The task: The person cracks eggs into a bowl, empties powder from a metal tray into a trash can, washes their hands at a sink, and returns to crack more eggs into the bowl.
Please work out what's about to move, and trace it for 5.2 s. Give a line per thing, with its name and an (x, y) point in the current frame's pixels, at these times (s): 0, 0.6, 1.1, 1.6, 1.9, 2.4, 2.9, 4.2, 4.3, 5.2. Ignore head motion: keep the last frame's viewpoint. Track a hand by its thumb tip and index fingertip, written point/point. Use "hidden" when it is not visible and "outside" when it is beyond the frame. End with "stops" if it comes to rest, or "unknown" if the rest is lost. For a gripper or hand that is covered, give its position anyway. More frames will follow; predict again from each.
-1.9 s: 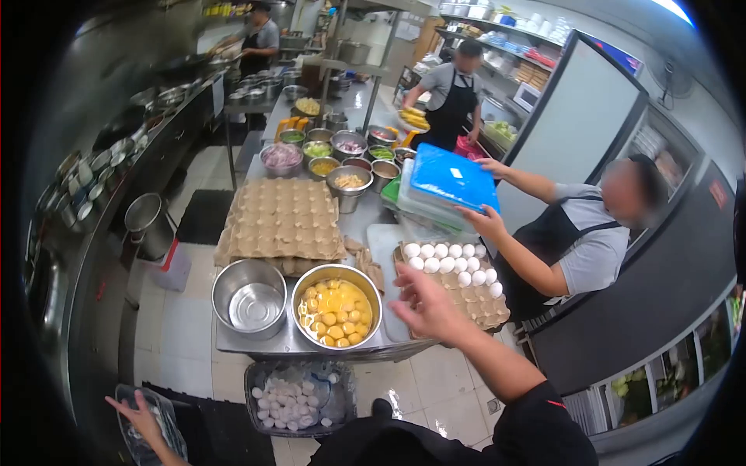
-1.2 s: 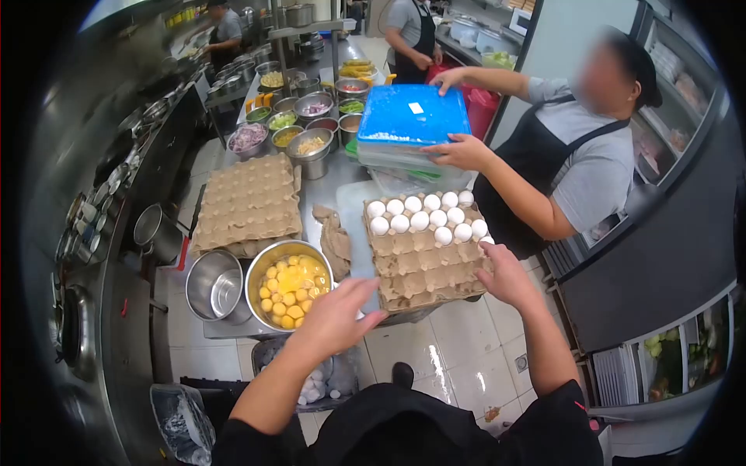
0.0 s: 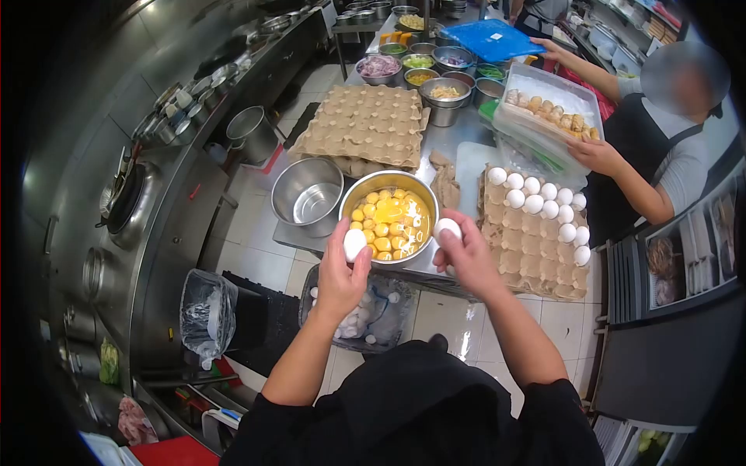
white egg: (354, 243) (383, 220) (383, 207) (314, 274) hidden hidden hidden hidden hidden hidden
white egg: (448, 231) (411, 218) (403, 201) (327, 270) hidden hidden hidden hidden hidden hidden
white egg: (515, 198) (515, 198) (515, 198) (515, 198) (515, 198) (452, 213) (361, 235) (381, 202) (366, 206) hidden
white egg: (534, 204) (534, 204) (534, 204) (534, 204) (534, 204) (533, 204) (463, 223) (401, 196) (387, 204) hidden
left hand: (366, 251)/(347, 224) (388, 231)/(381, 208) (384, 220)/(376, 200) (337, 287)/(320, 260) (392, 276)/(387, 238) (521, 203)/(527, 192) (369, 243)/(361, 220) (386, 217)/(373, 196) (378, 216)/(364, 194) (493, 207)/(500, 180)
right hand: (443, 233)/(442, 219) (406, 235)/(412, 207) (392, 217)/(405, 190) (329, 284)/(324, 250) (474, 215)/(481, 192) (538, 210)/(538, 197) (457, 232)/(454, 214) (390, 209)/(401, 186) (376, 218)/(384, 192) (580, 263)/(585, 247)

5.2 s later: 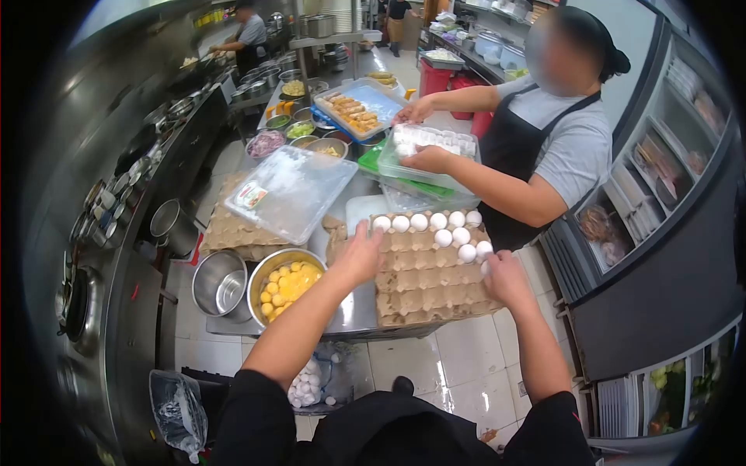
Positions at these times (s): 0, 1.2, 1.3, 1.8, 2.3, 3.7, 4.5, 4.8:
white egg: (381, 224) (290, 326) (269, 322) (284, 295) (286, 286) hidden hidden hidden
white egg: (486, 268) (309, 317) (307, 311) (298, 295) (295, 285) hidden hidden hidden
left hand: (378, 257)/(380, 230) (292, 339)/(274, 317) (275, 328)/(260, 309) (286, 305)/(275, 287) (288, 296)/(277, 284) (384, 285)/(381, 257) (427, 258)/(422, 242) (427, 257)/(419, 244)
right hand: (488, 277)/(488, 260) (314, 330)/(306, 300) (306, 321)/(302, 289) (296, 306)/(294, 281) (290, 298)/(295, 274) (492, 228)/(492, 215) (478, 226)/(472, 211) (476, 223)/(471, 210)

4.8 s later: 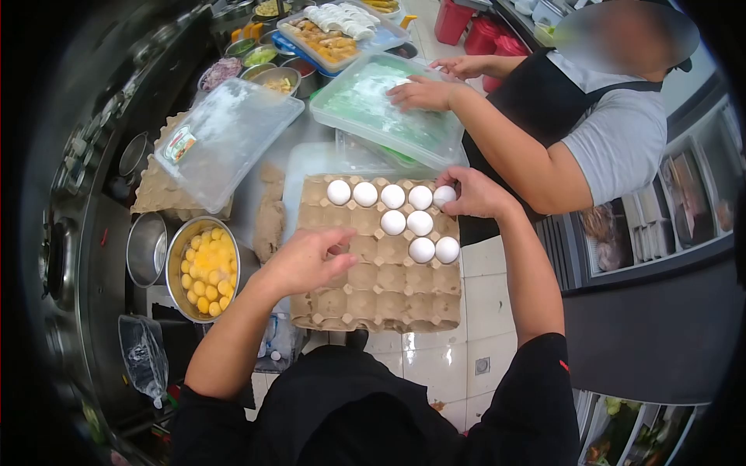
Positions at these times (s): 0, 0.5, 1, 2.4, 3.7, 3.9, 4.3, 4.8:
white egg: (444, 196) (446, 189) (255, 283) (180, 283) hidden hidden hidden hidden
left hand: (353, 260)/(351, 235) (356, 258)/(355, 227) (263, 304)/(252, 263) (176, 295)/(171, 268) (170, 348)/(156, 323) (182, 324)/(176, 305) (194, 337)/(181, 315) (213, 354)/(198, 331)
right hand: (447, 210)/(444, 189) (443, 194)/(441, 181) (265, 302)/(257, 260) (192, 286)/(184, 265) (236, 272)/(237, 235) (399, 268)/(410, 242) (453, 285)/(461, 267) (439, 286)/(451, 254)

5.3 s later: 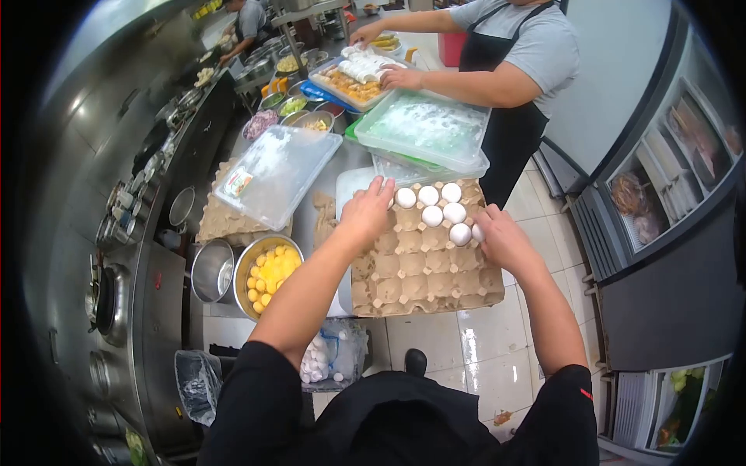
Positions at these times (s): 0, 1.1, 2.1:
white egg: (386, 197) (249, 318) (262, 256)
white egg: (478, 232) (286, 297) (263, 254)
left hand: (382, 207)/(387, 188) (250, 327)/(235, 305) (258, 269)/(250, 254)
right hand: (488, 239)/(480, 220) (285, 306)/(278, 275) (258, 267)/(260, 240)

